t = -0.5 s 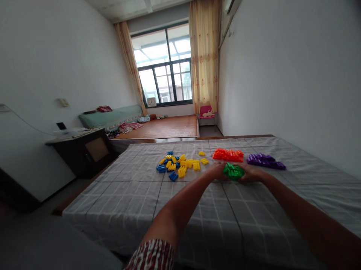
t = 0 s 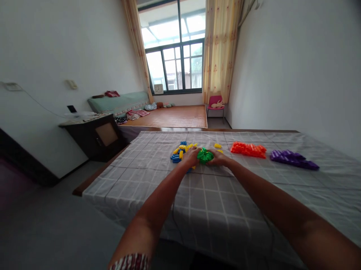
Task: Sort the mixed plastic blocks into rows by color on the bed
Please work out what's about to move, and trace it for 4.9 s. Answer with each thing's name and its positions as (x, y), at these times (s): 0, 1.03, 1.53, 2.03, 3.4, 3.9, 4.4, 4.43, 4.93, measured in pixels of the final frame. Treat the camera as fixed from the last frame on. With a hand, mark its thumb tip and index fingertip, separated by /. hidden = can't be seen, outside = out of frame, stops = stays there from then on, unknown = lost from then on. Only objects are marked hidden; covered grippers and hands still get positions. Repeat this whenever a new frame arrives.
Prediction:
bunch of green blocks: (205, 156) (189, 149) (189, 149) (189, 149) hidden hidden hidden hidden hidden
bunch of purple blocks: (293, 159) (293, 159) (287, 154) (263, 151) (211, 143) (211, 143) hidden hidden hidden
purple plastic block: hidden hidden hidden hidden (243, 152) (241, 156) (238, 161) (238, 161) (233, 160)
right hand: (208, 164)/(204, 153) (270, 150)/(273, 138) (294, 165)/(287, 148) (261, 164)/(253, 149) (232, 129)/(230, 128) unknown

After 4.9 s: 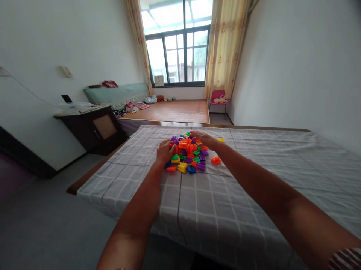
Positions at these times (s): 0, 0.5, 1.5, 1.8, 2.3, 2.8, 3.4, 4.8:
orange plastic block: hidden hidden hidden hidden hidden (214, 166) (251, 152) hidden
left hand: (175, 145)/(174, 144) (172, 143)/(172, 142) (179, 148)/(175, 141) (174, 144)/(175, 141) (177, 146)/(178, 143) (196, 144)/(199, 142) (231, 170)/(234, 170) (228, 169)/(228, 168)
right hand: (193, 132)/(190, 132) (230, 157)/(229, 152) (183, 134)/(186, 137) (187, 140)/(185, 140) (202, 146)/(199, 140) (219, 170)/(208, 168) (250, 146)/(256, 149) (234, 148)/(231, 139)

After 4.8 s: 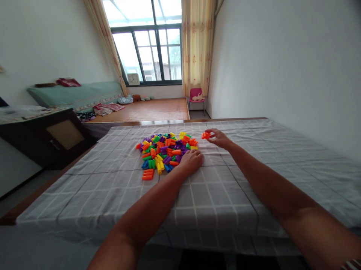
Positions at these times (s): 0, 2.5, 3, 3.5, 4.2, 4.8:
orange plastic block: hidden hidden hidden (194, 141) (207, 145) (219, 138)
left hand: (203, 160)/(204, 159) (141, 142)/(145, 142) stops
right hand: (208, 139)/(205, 132) (241, 139)/(239, 139) (239, 138)/(239, 138) (192, 146)/(190, 140) (208, 150)/(205, 143) (219, 141)/(218, 135)

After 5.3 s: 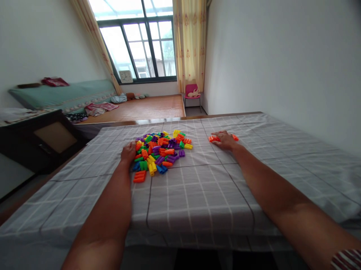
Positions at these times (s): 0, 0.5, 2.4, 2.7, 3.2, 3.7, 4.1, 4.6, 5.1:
orange plastic block: hidden hidden hidden hidden hidden (171, 152) (195, 148) (209, 154) (227, 132)
left hand: (134, 143)/(137, 142) (134, 143)/(139, 143) (146, 138)/(150, 137) (148, 137)/(152, 135) (158, 145)/(161, 140) (155, 147)/(159, 146) (159, 154)/(168, 154) (163, 155)/(164, 155) (187, 147)/(187, 143)
right hand: (212, 141)/(211, 134) (182, 139)/(181, 134) (226, 139)/(222, 131) (220, 138)/(218, 131) (210, 139)/(208, 133) (170, 152)/(170, 151) (196, 146)/(195, 144) (212, 159)/(208, 152) (226, 137)/(226, 131)

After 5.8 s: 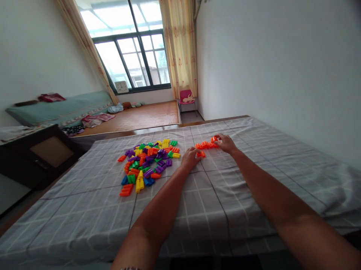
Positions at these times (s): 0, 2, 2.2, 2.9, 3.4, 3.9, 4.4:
orange plastic block: hidden hidden hidden (179, 161) (188, 167) (195, 143) (197, 142)
orange plastic block: hidden (162, 153) (159, 156) (199, 165) (202, 165) (221, 137) (219, 139)
left hand: (201, 158)/(202, 155) (129, 169)/(132, 160) (130, 173)/(134, 160) (179, 167)/(178, 159) (183, 171)/(192, 164) (196, 147)/(194, 141) (196, 147)/(196, 139)
right hand: (215, 143)/(213, 139) (160, 155)/(157, 151) (158, 158)/(154, 155) (200, 166)/(192, 163) (200, 169)/(201, 163) (222, 141)/(219, 134) (219, 143)/(215, 138)

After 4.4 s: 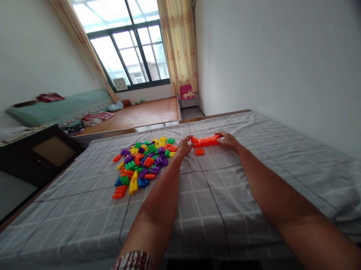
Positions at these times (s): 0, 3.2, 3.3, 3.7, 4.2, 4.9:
orange plastic block: hidden (210, 129) (219, 130) (221, 133) (212, 144) (207, 149)
orange plastic block: hidden (163, 146) (176, 146) (197, 147) (196, 149) (198, 151)
left hand: (193, 145)/(193, 137) (158, 149)/(160, 144) (172, 150)/(173, 145) (197, 153)/(195, 147) (198, 157)/(199, 150) (198, 155)/(200, 149)
right hand: (218, 141)/(214, 135) (208, 129)/(211, 127) (219, 130)/(223, 129) (221, 133)/(224, 131) (208, 148)/(211, 145) (212, 153)/(212, 150)

